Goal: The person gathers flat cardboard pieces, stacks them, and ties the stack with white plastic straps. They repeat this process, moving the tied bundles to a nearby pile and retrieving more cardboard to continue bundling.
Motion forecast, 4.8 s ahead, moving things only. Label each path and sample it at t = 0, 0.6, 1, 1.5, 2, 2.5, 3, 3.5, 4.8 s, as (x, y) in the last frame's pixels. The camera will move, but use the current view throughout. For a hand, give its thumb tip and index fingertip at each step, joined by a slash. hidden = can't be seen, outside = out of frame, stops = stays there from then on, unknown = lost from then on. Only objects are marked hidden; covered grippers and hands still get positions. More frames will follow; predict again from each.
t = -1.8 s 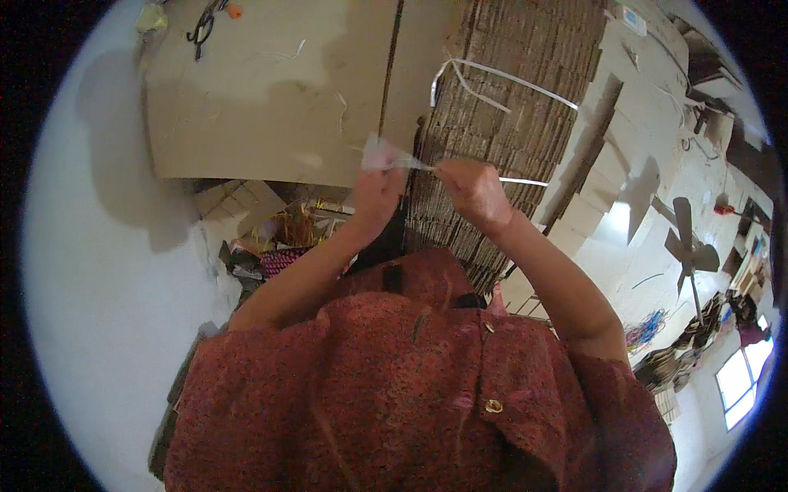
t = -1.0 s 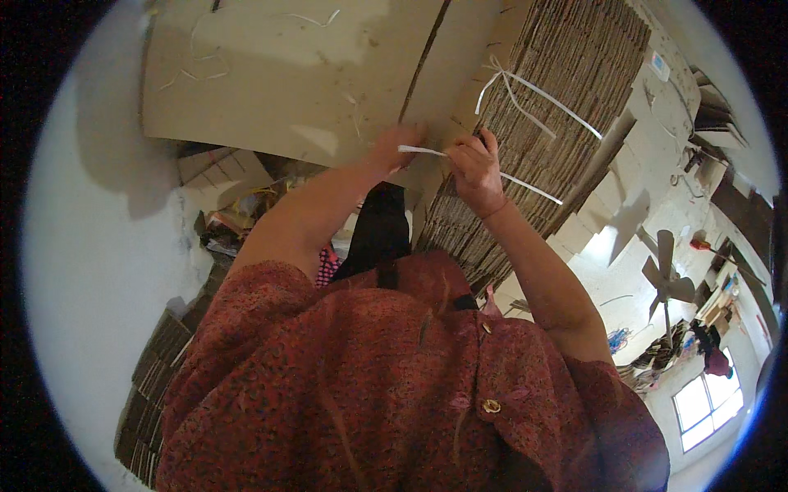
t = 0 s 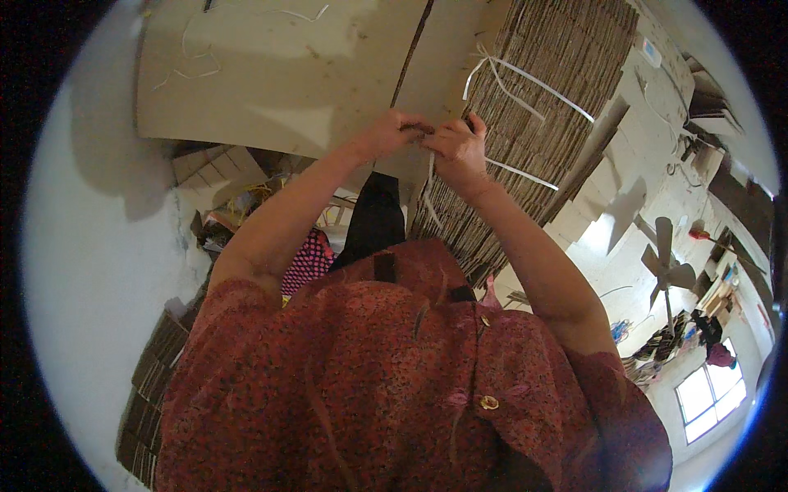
white plastic strap: (432, 150) (448, 148) (443, 141) (454, 147) (467, 144) (451, 129) (443, 129) (448, 129) (450, 140)
left hand: (424, 133)/(433, 128) (420, 139)/(413, 138) (410, 104)/(415, 124) (428, 93)/(428, 111) (438, 95)/(436, 113) (448, 129)/(447, 142) (431, 113)/(434, 131) (444, 117)/(438, 126) (441, 136)/(450, 134)
right hand: (438, 150)/(426, 147) (463, 163)/(462, 155) (464, 127)/(453, 144) (474, 137)/(468, 155) (512, 127)/(505, 139) (461, 130)/(459, 121) (452, 137)/(448, 131) (448, 138)/(446, 132) (459, 141)/(458, 133)

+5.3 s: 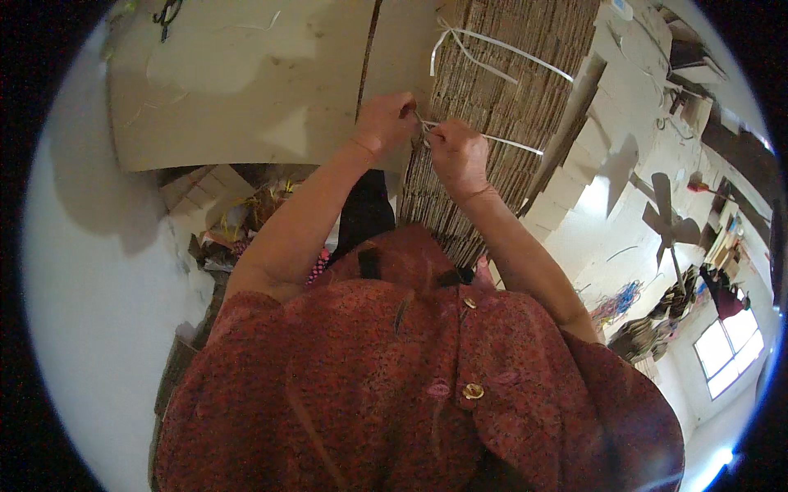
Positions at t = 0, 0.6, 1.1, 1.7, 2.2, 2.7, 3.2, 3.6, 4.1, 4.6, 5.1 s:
bundle of flat cardboard pieces: (499, 98) (495, 99) (501, 81) (656, 165) (633, 325) (622, 357) (619, 348) (599, 345) (615, 365) (642, 330) (646, 296)
white plastic strap: (427, 124) (443, 132) (420, 130) (471, 177) (541, 335) hidden hidden hidden hidden (647, 343) (656, 305)
left hand: (414, 114)/(407, 107) (442, 71)/(422, 75) (412, 61)/(380, 62) (447, 46)/(449, 13) (584, 389)/(652, 332) (589, 408)/(643, 365) (601, 382)/(643, 355) unknown
right hand: (434, 133)/(439, 134) (531, 113)/(553, 123) (548, 127)/(545, 119) (612, 325)/(623, 286) (570, 355)/(572, 334) (575, 381)/(580, 356) (589, 370)/(590, 344) (583, 380)/(583, 360) (599, 395)/(603, 378) (631, 365)/(630, 350) (643, 327)/(640, 318)

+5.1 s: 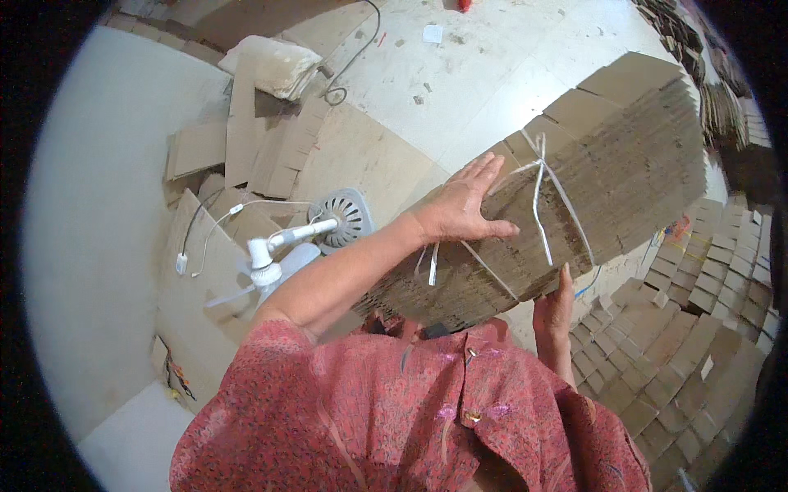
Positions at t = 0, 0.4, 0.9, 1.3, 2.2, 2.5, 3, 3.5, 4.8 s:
bundle of flat cardboard pieces: (529, 209) (515, 170) (482, 158) (449, 125) stops
white plastic strap: (474, 255) (480, 184) (452, 150) (445, 109) hidden hidden hidden hidden hidden
long slotted cardboard strip: (248, 330) (248, 330) (248, 330) (248, 330) (248, 330) (248, 330) (248, 330) (288, 341) (230, 274)
left hand: (508, 232)/(494, 158) (504, 155)/(490, 116) (469, 121)/(468, 105) (482, 182)/(478, 177) unknown
right hand: (559, 268)/(548, 257) (552, 195)/(541, 200) (515, 155)/(509, 164) (506, 169)/(505, 179) (494, 261)/(498, 262) (447, 307)/(447, 299) (343, 355)/(353, 350) (339, 354)/(334, 347) (262, 356)/(259, 346)

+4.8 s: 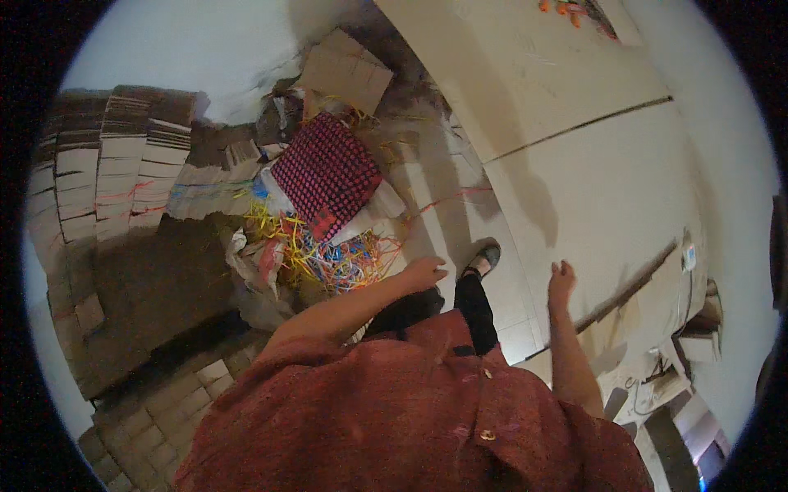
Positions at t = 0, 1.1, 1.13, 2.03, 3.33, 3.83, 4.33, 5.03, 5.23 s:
white plastic strap: hidden hidden hidden (436, 253) (392, 168) (312, 179) (315, 186) (330, 229) (301, 233)
left hand: (445, 274)/(443, 263) (526, 83)/(532, 80) (526, 95)/(529, 92) (473, 230)/(477, 233) (440, 313)/(435, 311) (386, 288)/(384, 290) (331, 266)/(327, 267) (363, 229)/(368, 225) (405, 232)/(410, 230)
right hand: (553, 264)/(562, 260) (561, 188)/(589, 184) (561, 188)/(589, 184) (466, 215)/(462, 229) (341, 52)/(336, 48) (319, 182)/(321, 176) (319, 188)/(327, 188) (329, 235)/(341, 242) (286, 231)/(290, 242)

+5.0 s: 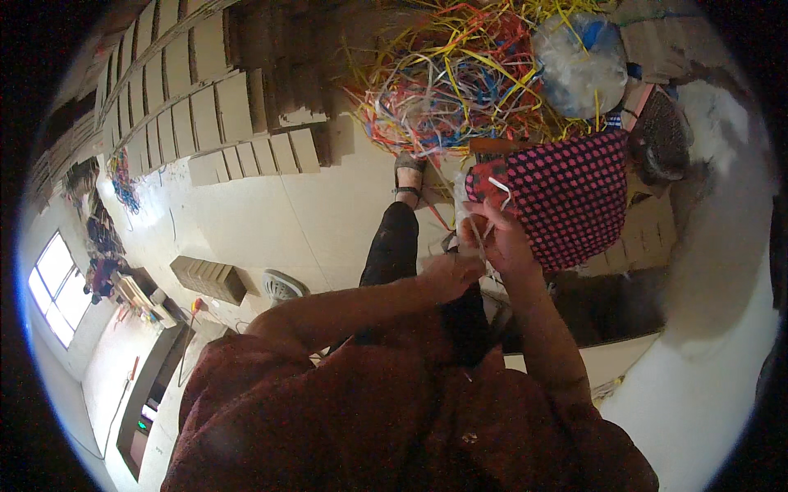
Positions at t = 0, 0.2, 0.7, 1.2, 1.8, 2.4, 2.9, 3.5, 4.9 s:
white plastic strap: (499, 203) (521, 253) (578, 290) (566, 313) (525, 352) (433, 397) (282, 388) (272, 383) (201, 372)
white plastic strap: (478, 240) (488, 272) (482, 250) (474, 268) (453, 285) (407, 329) (305, 410) (273, 398) (246, 363)
left hand: (474, 270)/(474, 269) (446, 308)/(447, 303) (392, 256)/(390, 259) (363, 297)/(364, 293) (365, 327)/(368, 318) (405, 368)/(400, 356) (320, 441)/(321, 415) (264, 429)/(266, 425) (364, 415)/(365, 408)
right hand: (492, 199)/(472, 203) (547, 190)/(525, 186) (634, 237)/(617, 229) (654, 269)/(636, 257) (662, 307)/(630, 301) (339, 456)/(352, 436) (277, 434)/(295, 431) (260, 402)/(270, 400) (150, 410)/(156, 410)

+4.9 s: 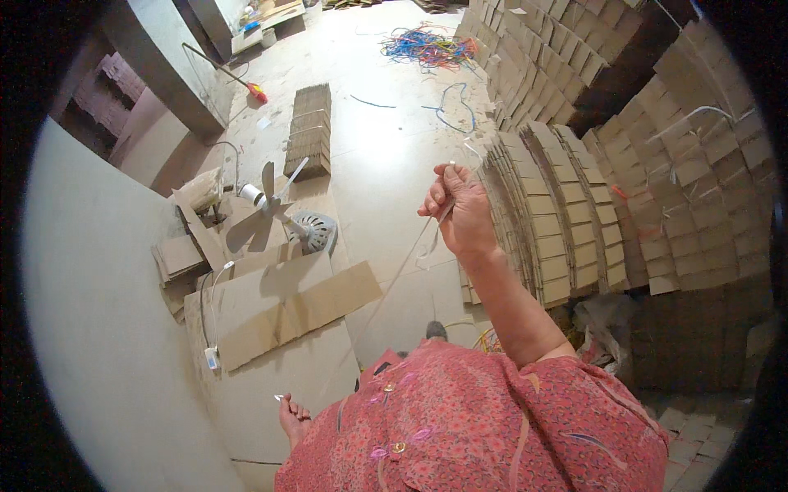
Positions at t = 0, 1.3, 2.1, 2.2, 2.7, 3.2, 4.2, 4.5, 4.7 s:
long slotted cardboard strip: (302, 315) (302, 315) (302, 315) (302, 315) (302, 315) (299, 294) (375, 303) (433, 288) (447, 276)
white plastic strap: (428, 248) (398, 299) (317, 455) (311, 459) (302, 463) (283, 375) stops
white plastic strap: (392, 283) (391, 293) (305, 451) (302, 456) (288, 458) (262, 365) stops
left hand: (279, 398)/(287, 395) (377, 323)/(381, 319) outside outside outside outside (353, 442)/(354, 440) (374, 403)/(375, 400) (405, 360)/(406, 359)
right hand: (453, 167)/(440, 172) (374, 260)/(375, 272) (280, 332)/(282, 336) (274, 337)/(277, 340) (269, 360)/(271, 361) (303, 327)/(291, 307) (421, 319)/(428, 311) (490, 322)/(500, 317) (501, 311)/(511, 311)

